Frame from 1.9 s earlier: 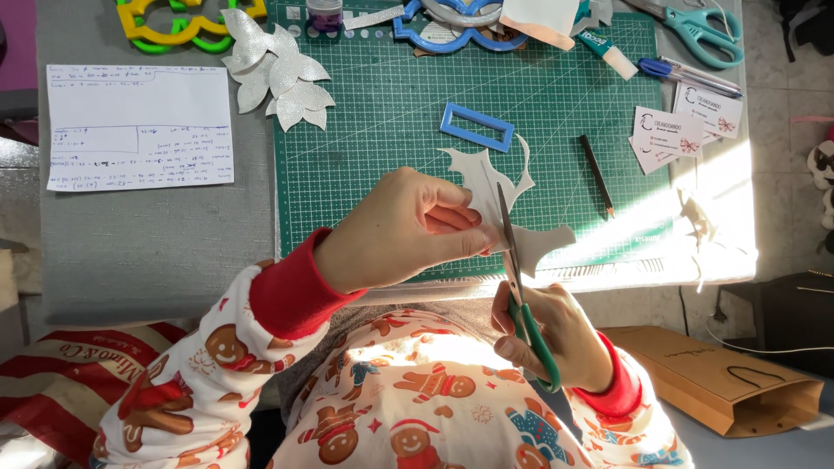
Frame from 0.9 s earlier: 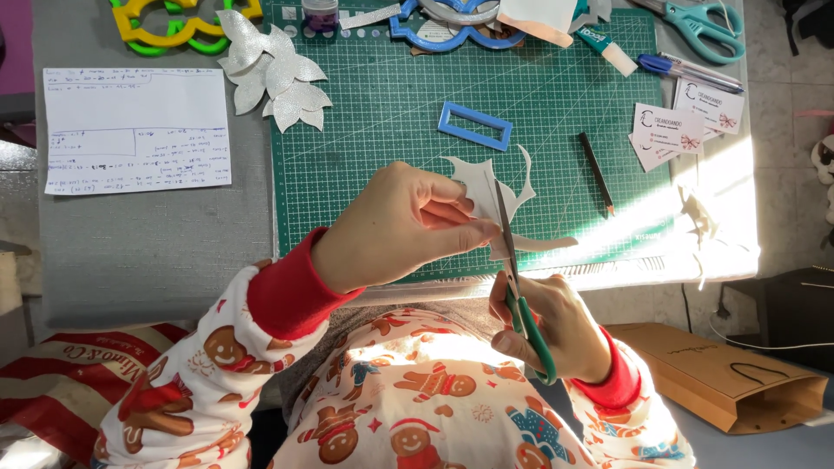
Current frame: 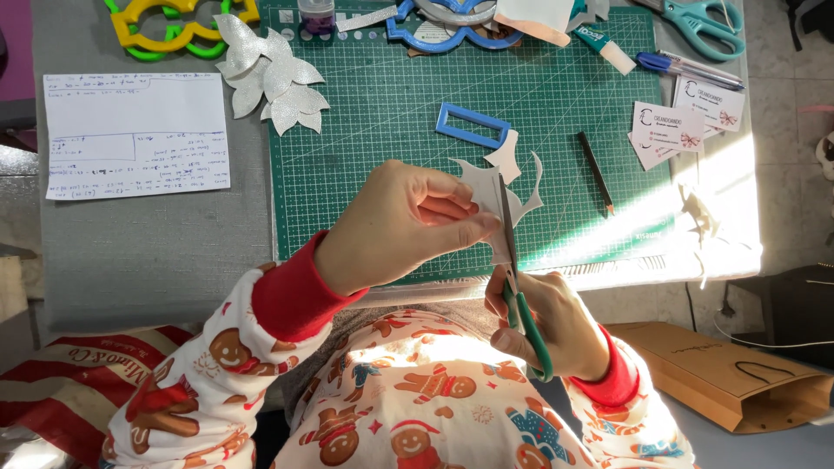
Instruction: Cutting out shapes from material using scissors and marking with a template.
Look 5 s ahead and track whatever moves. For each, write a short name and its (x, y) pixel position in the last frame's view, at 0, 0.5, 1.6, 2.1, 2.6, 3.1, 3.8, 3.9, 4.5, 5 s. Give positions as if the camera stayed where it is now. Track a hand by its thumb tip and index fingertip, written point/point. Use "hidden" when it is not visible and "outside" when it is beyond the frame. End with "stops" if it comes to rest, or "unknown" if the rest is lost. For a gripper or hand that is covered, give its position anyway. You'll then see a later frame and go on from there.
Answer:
green-handled scissors: (513, 283) (514, 282) (516, 285) (517, 283) (518, 283) (525, 252) (582, 207) (584, 206) (505, 260) (506, 256)
small white material strip: (490, 206) (490, 208) (495, 219) (503, 235) (504, 239) (499, 223) (494, 209) (490, 209) (473, 196) (474, 205)
left hand: (495, 232)/(496, 221) (490, 231)/(491, 221) (495, 233)/(495, 222) (500, 234)/(503, 221) (503, 226)/(501, 222) (502, 217)/(503, 211) (497, 226)/(497, 206) (502, 236)/(506, 210) (506, 202)/(502, 205) (519, 210)/(512, 220)
right hand: (490, 335)/(501, 317) (489, 333)/(505, 320) (489, 333)/(508, 322) (492, 334)/(497, 310) (486, 326)/(506, 318) (494, 290)/(501, 296) (526, 229)/(525, 222) (527, 229)/(524, 223) (473, 327)/(467, 281) (464, 311)/(474, 284)

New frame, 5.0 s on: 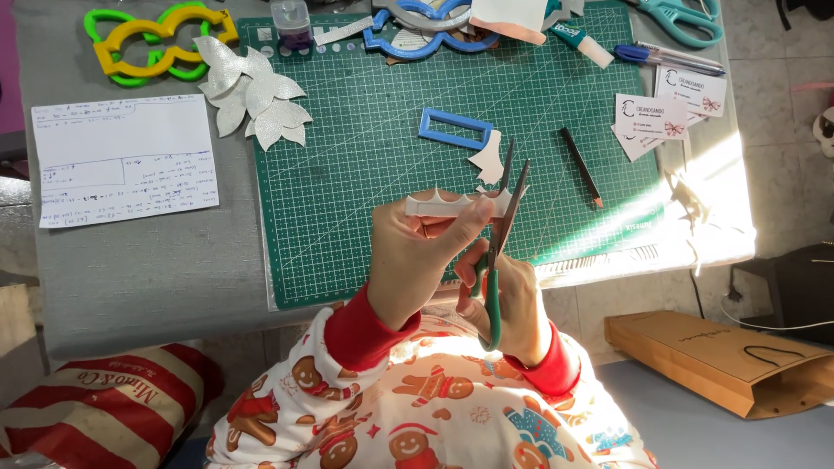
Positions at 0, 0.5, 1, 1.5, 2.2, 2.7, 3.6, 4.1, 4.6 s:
green-handled scissors: (494, 254) (503, 258) (543, 221) (518, 259) (493, 274) (497, 277) stops
small white material strip: (453, 206) (462, 215) (475, 206) (461, 171) (480, 188) (483, 191) (488, 192) (490, 203) (490, 204)
left hand: (496, 208)/(492, 218) (508, 220)/(502, 210) (487, 242)/(484, 231) (467, 207)/(469, 203) (476, 226)/(480, 219) (479, 228)/(482, 223) stops
right hand: (454, 312)/(465, 284) (466, 300)/(473, 294) (492, 247)/(494, 241) (492, 314)/(484, 298) (465, 331)/(472, 306) (466, 330)/(477, 310) (466, 327)/(483, 316) (468, 329)/(484, 309) (468, 329)/(486, 316)

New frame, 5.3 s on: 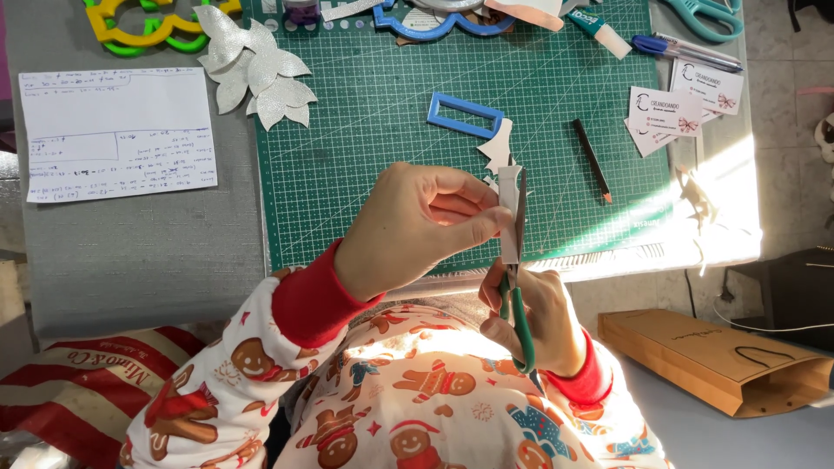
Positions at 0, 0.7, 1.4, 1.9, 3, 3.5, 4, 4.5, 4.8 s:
green-handled scissors: (513, 275) (511, 273) (512, 272) (511, 265) (585, 213) stops
small white material strip: (508, 215) (507, 221) (508, 227) (509, 239) hidden (353, 25) stops
white material scraps: (495, 149) (495, 149) (495, 149) (495, 149) (495, 149) (540, 154) (548, 181) (715, 176) hidden
left hand: (497, 217)/(497, 212) (499, 208)/(497, 203) (498, 213)/(498, 211) (505, 214)/(503, 211) (345, 42)/(344, 43) (410, 106)/(408, 79) (427, 138)/(433, 120) (428, 143)/(432, 126) (441, 167)/(444, 132)
right hand: (474, 326)/(490, 307) (475, 325)/(489, 309) (476, 318)/(495, 308) (474, 318)/(488, 296) (581, 265)/(607, 222) (475, 210)/(495, 153) (521, 211)/(504, 197) (702, 208)/(709, 181) (688, 165)/(691, 142)

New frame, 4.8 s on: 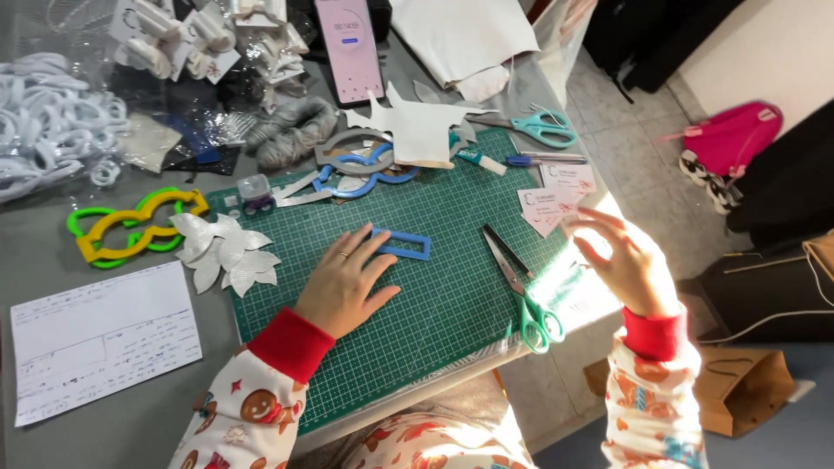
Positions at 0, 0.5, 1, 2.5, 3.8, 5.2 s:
large white material piece: (420, 129) (432, 85) (389, 314) (373, 342) (368, 337) (372, 344)
blue bow-shaped template: (365, 171) (365, 171) (365, 171) (374, 171) (374, 349) (386, 315)
left hand: (397, 287)/(393, 259) (391, 282)/(388, 253) (258, 267)/(350, 269) (305, 385)/(311, 367) (380, 394)/(348, 321) (380, 388)/(326, 310)
right hand: (577, 240)/(572, 224) (467, 76)/(462, 80) (467, 299)/(463, 300) (413, 179)/(411, 166) (399, 360)/(391, 304) (410, 331)/(429, 267)

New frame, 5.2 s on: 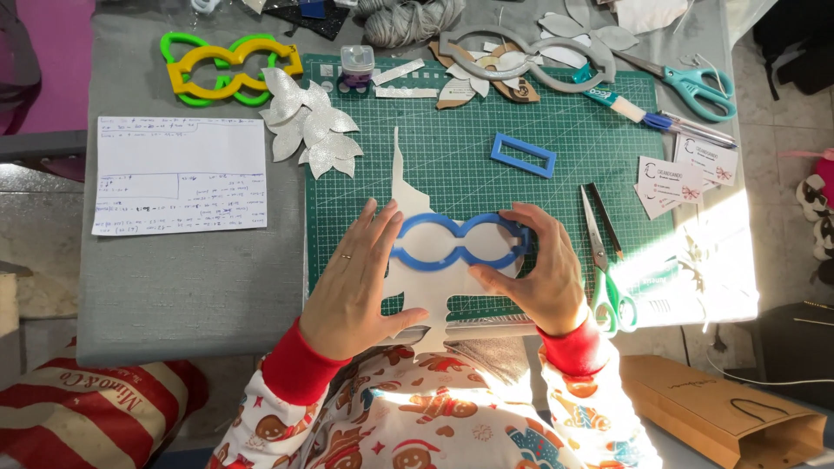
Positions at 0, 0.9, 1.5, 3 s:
left hand: (428, 312)/(402, 217) (432, 312)/(403, 217) (439, 310)/(410, 269) (440, 309)/(429, 284)

